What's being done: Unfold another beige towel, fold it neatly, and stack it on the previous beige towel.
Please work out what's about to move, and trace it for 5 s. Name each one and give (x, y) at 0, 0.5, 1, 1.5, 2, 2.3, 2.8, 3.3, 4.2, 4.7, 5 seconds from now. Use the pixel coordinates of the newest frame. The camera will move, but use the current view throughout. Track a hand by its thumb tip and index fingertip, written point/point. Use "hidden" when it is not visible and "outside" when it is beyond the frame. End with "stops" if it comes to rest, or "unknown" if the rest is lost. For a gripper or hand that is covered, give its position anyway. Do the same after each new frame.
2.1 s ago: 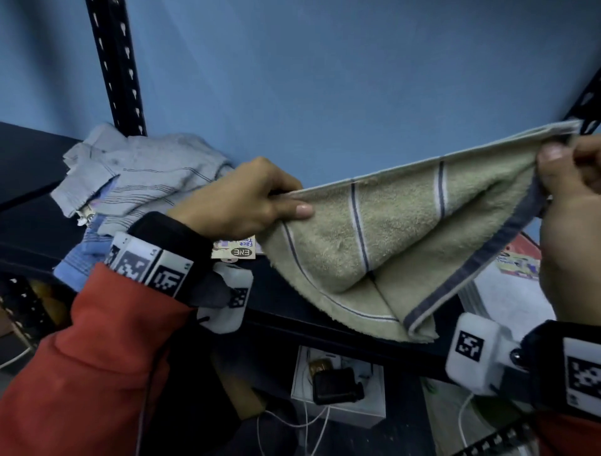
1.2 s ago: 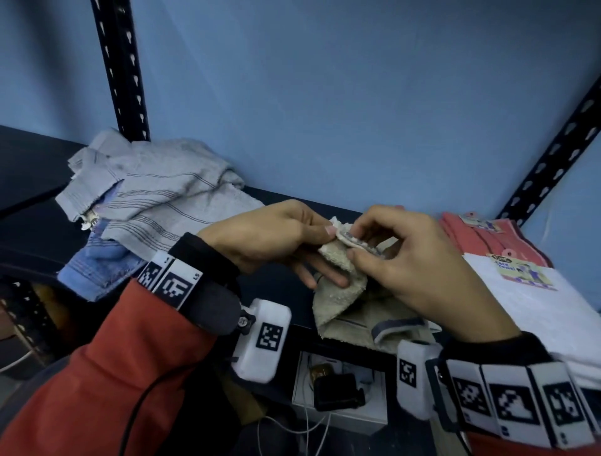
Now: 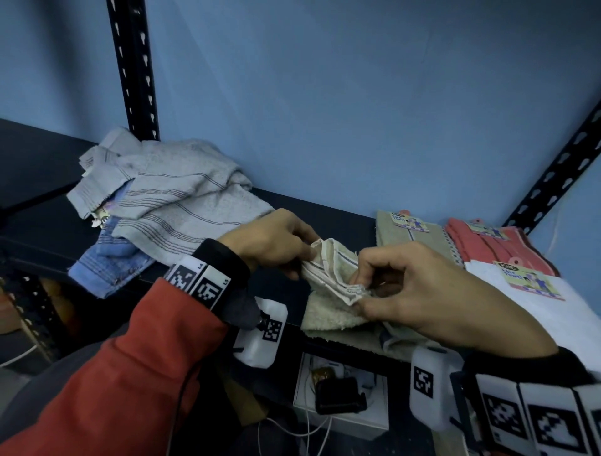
beige striped towel: (346, 301) (350, 301) (357, 300) (380, 281) (368, 264) (362, 262) (350, 258) (282, 227) (330, 288) (332, 287) (314, 277)
left hand: (312, 252)/(322, 253) (308, 250)/(322, 233) (307, 247)/(306, 242) (302, 229)/(307, 220) (379, 191)/(375, 186) (368, 174)/(370, 183) (366, 165)/(362, 172) (204, 88)/(213, 109) (270, 262)/(275, 230) (326, 273)/(327, 253) (402, 303)/(398, 272)
right hand: (353, 308)/(363, 294) (366, 305)/(379, 290) (377, 292)/(387, 277) (408, 226)/(409, 226) (387, 202)/(396, 198) (369, 205)/(379, 194) (359, 205)/(363, 200) (367, 272)/(383, 285) (374, 298)/(378, 276) (399, 288)/(396, 265) (408, 293)/(412, 270)

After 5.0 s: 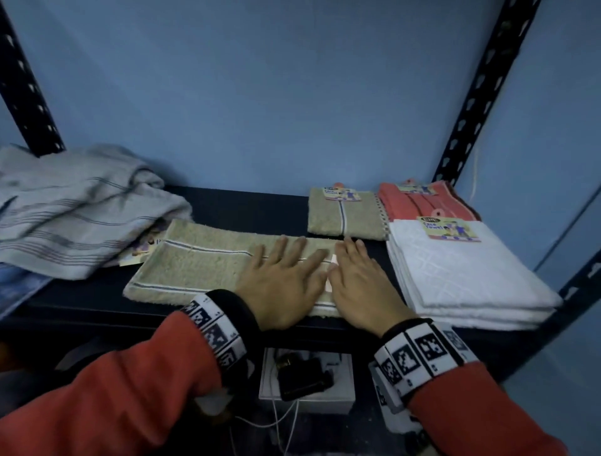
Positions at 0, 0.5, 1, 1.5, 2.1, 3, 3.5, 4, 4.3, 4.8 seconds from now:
beige striped towel: (235, 266) (260, 271) (254, 273) (223, 303) (196, 291) (225, 259) stops
left hand: (324, 275)/(322, 245) (284, 264)/(276, 229) (225, 245)/(217, 228) (184, 284)/(162, 271) (168, 263)/(153, 271) (209, 284)/(209, 256) (207, 288)/(178, 285) (199, 295)/(169, 306) (199, 307)/(175, 278) (196, 320)/(195, 307)
right hand: (333, 264)/(339, 241) (329, 262)/(332, 239) (327, 265)/(331, 243) (281, 297)/(296, 257) (244, 264)/(255, 242) (248, 330)/(250, 294) (272, 305)/(288, 304) (272, 311)/(275, 309) (274, 305)/(274, 308) (276, 305)/(275, 309)

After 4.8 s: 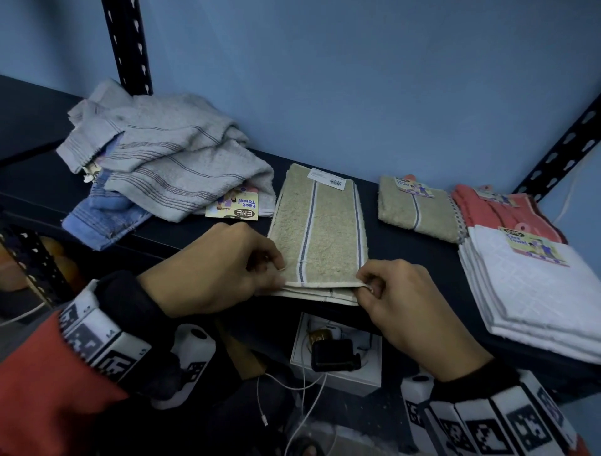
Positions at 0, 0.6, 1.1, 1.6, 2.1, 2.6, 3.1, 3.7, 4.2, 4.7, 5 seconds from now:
beige striped towel: (318, 233) (321, 231) (320, 229) (323, 224) (318, 229) (324, 272) (324, 265) (326, 248) stops
left hand: (290, 282)/(286, 269) (275, 296)/(288, 269) (271, 281)/(278, 268) (292, 258)/(277, 253) (282, 208)/(279, 206) (293, 236)/(280, 203) (294, 238)/(294, 210) (286, 219)/(287, 218) (307, 207)/(293, 193) (316, 229)/(296, 208) (315, 232)/(298, 205)
right hand: (358, 285)/(357, 288) (368, 279)/(367, 292) (360, 279)/(364, 288) (375, 271)/(388, 295) (366, 249)/(360, 260) (365, 250)/(358, 249) (367, 260)/(358, 243) (355, 235)/(352, 215) (361, 227)/(368, 211) (349, 234)/(355, 215) (334, 235)/(331, 213)

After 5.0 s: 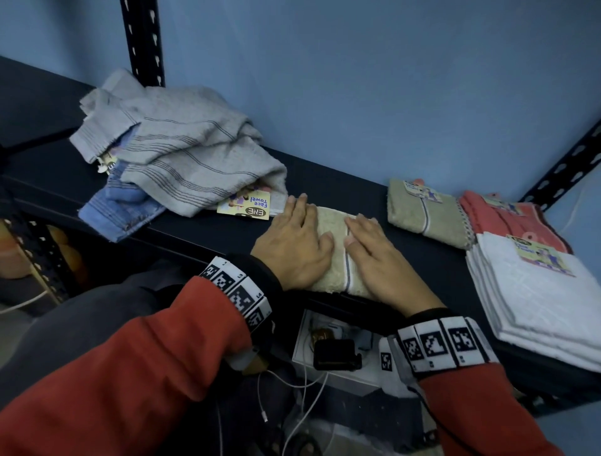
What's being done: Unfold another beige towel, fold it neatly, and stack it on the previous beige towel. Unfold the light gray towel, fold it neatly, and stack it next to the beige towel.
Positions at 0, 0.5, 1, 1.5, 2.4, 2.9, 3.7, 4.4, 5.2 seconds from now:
beige striped towel: (338, 251) (339, 231) (374, 242) (361, 255) (347, 259) (392, 228) (422, 205) (429, 192) (437, 199)
left hand: (328, 233)/(311, 204) (365, 245)/(360, 243) (382, 189)/(369, 172) (321, 231)/(317, 209) (327, 227)/(316, 209) (376, 200)/(369, 198) (414, 186)/(405, 151) (406, 193)/(395, 191) (269, 173)/(271, 174)
right hand: (347, 236)/(344, 214) (388, 273)/(362, 236) (418, 197)/(421, 191) (404, 238)/(416, 225) (376, 248)/(391, 270) (450, 203)/(460, 197) (467, 202)/(476, 184) (421, 208)/(435, 191) (337, 244)/(342, 226)

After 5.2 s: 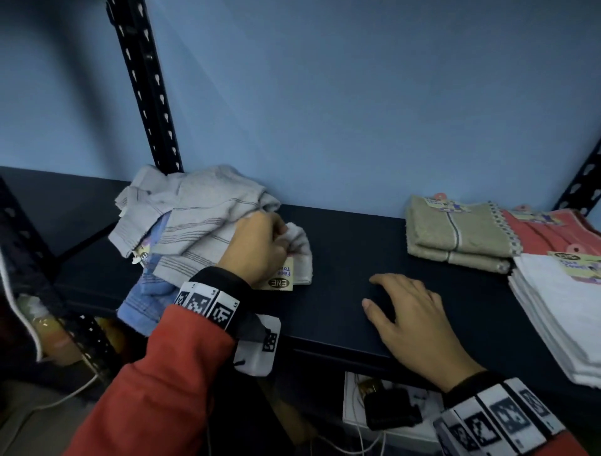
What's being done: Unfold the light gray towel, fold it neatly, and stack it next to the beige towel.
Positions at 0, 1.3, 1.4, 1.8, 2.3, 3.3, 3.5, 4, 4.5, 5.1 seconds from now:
light gray striped towel: (235, 256) (372, 277) (381, 283) (396, 279) (394, 273) (393, 275) (392, 276) (392, 280) (385, 273) (396, 268)
gray striped towel: (211, 207) (211, 207) (211, 207) (211, 207) (258, 223) (274, 182) (239, 133) (222, 183) (228, 196) (228, 196)
left hand: (284, 237)/(286, 238) (357, 292)/(352, 259) (364, 297)/(360, 264) (367, 257)/(382, 237) (320, 245)/(316, 218) (266, 133)/(262, 130) (222, 69)/(217, 65) (228, 221)/(220, 199) (401, 351)/(404, 297) (375, 237)/(375, 235)
right hand: (364, 298)/(366, 276) (405, 295)/(403, 282) (418, 286)/(418, 286) (363, 324)/(382, 269) (384, 300)/(380, 268) (386, 301)/(377, 268) (388, 300)/(375, 271) (387, 301)/(374, 269) (404, 276)/(406, 278) (383, 248)/(386, 259)

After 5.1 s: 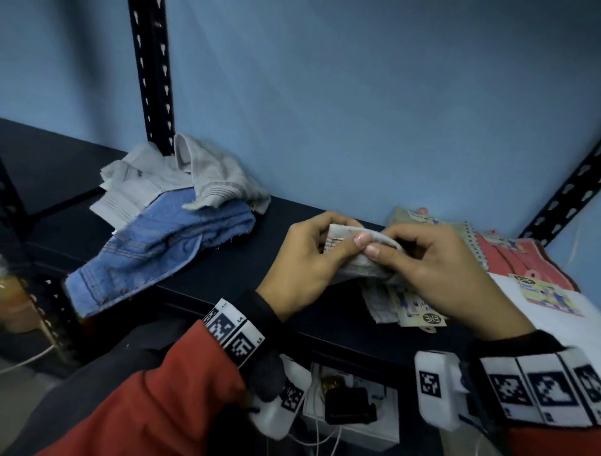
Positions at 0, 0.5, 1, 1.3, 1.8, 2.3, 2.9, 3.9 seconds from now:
light gray striped towel: (376, 268) (395, 279) (442, 261) (391, 297) (410, 273) (403, 281) (363, 298) (365, 295)
left hand: (361, 237)/(361, 235) (368, 246)/(365, 260) (369, 274)/(358, 287) (368, 247)/(373, 250) (353, 248)/(352, 250) (331, 271)/(310, 283) (323, 270)/(347, 277) (334, 259)/(352, 267)
right hand: (367, 247)/(368, 258) (380, 246)/(377, 242) (493, 185)/(483, 192) (377, 274)/(374, 278) (451, 213)/(456, 216) (456, 219)/(449, 219) (337, 282)/(321, 266) (355, 275)/(336, 268)

